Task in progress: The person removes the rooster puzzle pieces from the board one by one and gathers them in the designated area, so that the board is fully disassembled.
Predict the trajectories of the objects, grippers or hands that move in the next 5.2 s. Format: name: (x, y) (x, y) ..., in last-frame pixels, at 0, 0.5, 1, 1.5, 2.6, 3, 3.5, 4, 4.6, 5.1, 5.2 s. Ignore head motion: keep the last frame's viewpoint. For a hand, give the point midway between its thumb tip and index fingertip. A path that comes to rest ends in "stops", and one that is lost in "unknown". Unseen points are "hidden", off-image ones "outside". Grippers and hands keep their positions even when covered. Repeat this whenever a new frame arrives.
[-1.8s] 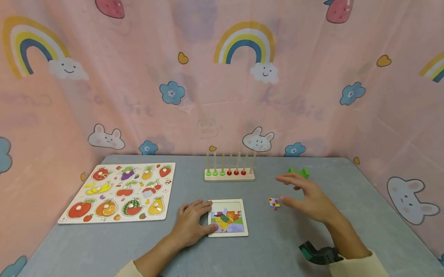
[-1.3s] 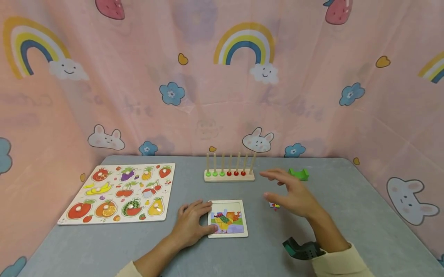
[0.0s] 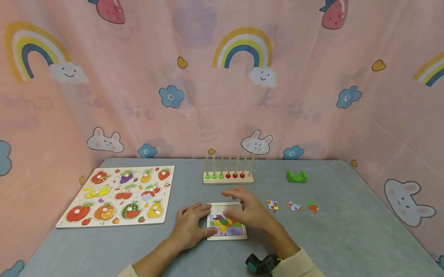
lavender jigsaw edge piece with rooster wing: (216, 220) (216, 220) (216, 220) (216, 220) (217, 221) (218, 218) (228, 213) (241, 210) (264, 212) (274, 217) (276, 217)
right hand: (228, 202) (225, 211) (224, 218) (227, 216) (222, 224) (225, 218) (235, 212) (249, 209) (270, 211) (281, 215) (282, 216)

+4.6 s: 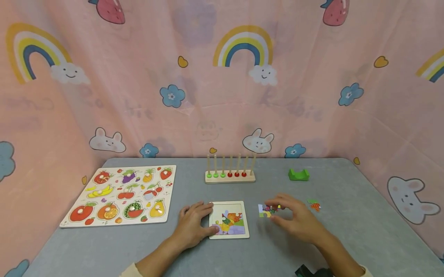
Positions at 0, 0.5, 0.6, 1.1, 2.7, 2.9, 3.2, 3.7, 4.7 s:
lavender jigsaw edge piece with rooster wing: (266, 211) (276, 216) (278, 216) (280, 221) (280, 224) stops
right hand: (272, 210) (283, 214) (284, 214) (286, 218) (282, 203) (276, 199) (265, 197) (249, 197) (234, 208)

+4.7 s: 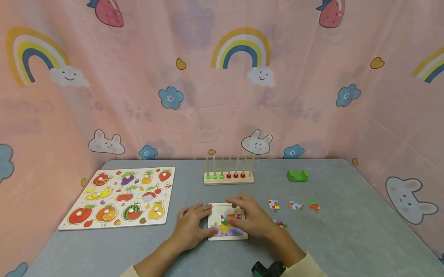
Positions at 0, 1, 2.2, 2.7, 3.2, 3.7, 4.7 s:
green and yellow rooster body jigsaw piece: (225, 220) (225, 220) (227, 218) (228, 218) (234, 217) (247, 214) (282, 215)
right hand: (233, 209) (230, 217) (233, 216) (234, 214) (241, 212) (253, 211) (287, 212)

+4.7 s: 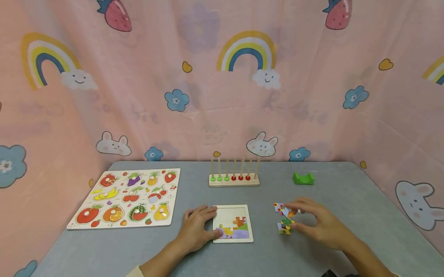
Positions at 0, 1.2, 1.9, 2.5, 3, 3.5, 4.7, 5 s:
green and yellow rooster body jigsaw piece: (287, 219) (311, 228) (310, 230) stops
right hand: (293, 215) (316, 223) (314, 224) (308, 212) (289, 203) (266, 201) (243, 211) (242, 215)

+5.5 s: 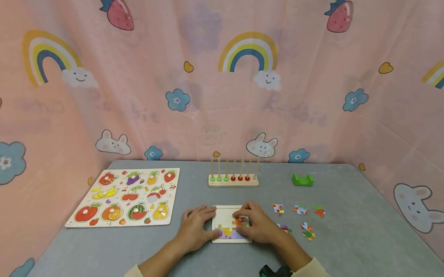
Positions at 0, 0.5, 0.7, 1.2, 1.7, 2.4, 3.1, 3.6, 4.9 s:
orange rooster tail jigsaw piece with green edge: (239, 222) (238, 222) (238, 222) (239, 220) (247, 213) (269, 209) (297, 211) (316, 218) (326, 230)
right hand: (240, 222) (241, 222) (242, 222) (244, 218) (253, 210) (275, 206) (302, 209) (320, 215) (329, 225)

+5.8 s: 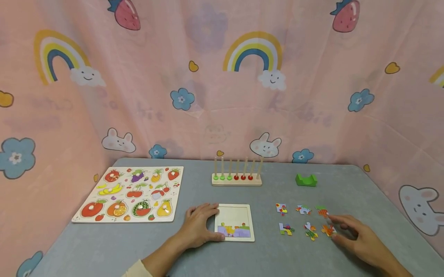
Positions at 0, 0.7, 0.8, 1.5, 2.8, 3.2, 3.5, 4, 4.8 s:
right hand: (333, 224) (336, 214) (335, 213) (305, 203) (244, 206) (234, 214) (232, 218) (230, 227) (231, 228)

